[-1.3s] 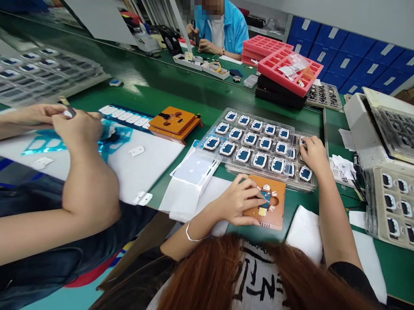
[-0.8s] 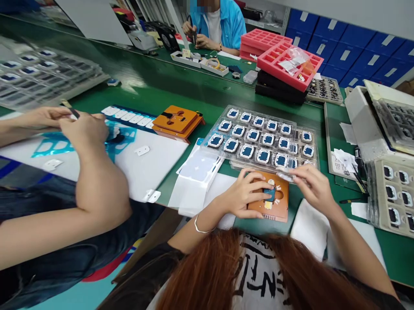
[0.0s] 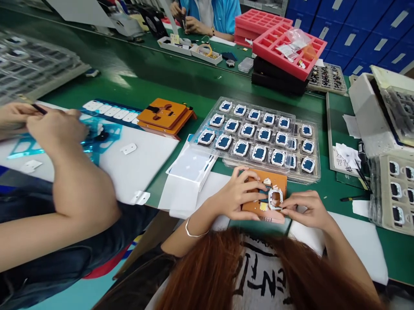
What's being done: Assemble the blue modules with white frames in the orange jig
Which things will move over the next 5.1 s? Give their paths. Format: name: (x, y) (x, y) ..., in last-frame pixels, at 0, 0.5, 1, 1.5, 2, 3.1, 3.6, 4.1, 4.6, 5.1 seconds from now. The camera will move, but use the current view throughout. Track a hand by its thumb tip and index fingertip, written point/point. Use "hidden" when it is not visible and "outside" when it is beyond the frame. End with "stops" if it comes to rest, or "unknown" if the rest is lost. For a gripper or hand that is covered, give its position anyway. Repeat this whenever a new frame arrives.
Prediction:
white plastic frame: (276, 199) (276, 200) (267, 193) (265, 193) (265, 193) (284, 191) (303, 130) (307, 133) stops
blue module: (263, 195) (263, 195) (267, 193) (265, 193) (265, 193) (284, 191) (303, 130) (307, 133) stops
clear tray of framed blue modules: (248, 130) (248, 130) (248, 130) (248, 130) (248, 130) (248, 130) (244, 131) (247, 132) (182, 103) (144, 109)
left hand: (260, 223)/(268, 200) (262, 222)/(268, 199) (264, 205)/(266, 183) (264, 205)/(267, 182) (265, 204)/(269, 190) (263, 201)/(269, 185) (209, 143)/(206, 134) (210, 124)/(213, 128) (145, 121)/(153, 122) (139, 132)/(119, 133)
right hand: (283, 210)/(279, 208) (280, 211)/(278, 202) (272, 203)/(272, 197) (269, 202)/(269, 196) (269, 203)/(268, 195) (290, 196)/(294, 183) (298, 132)/(300, 121) (308, 156)/(304, 146) (313, 170)/(309, 163) (311, 171)/(306, 167)

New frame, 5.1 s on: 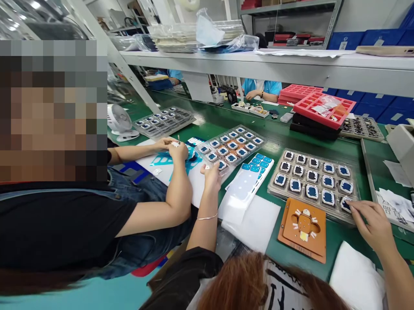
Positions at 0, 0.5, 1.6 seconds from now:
white sheet with blue stickers: (245, 184) (246, 183) (359, 180)
left hand: (220, 159)/(209, 159) (248, 185)/(239, 178) (364, 208)/(373, 186)
right hand: (352, 209)/(347, 204) (352, 210)/(346, 205) (361, 200)/(376, 182)

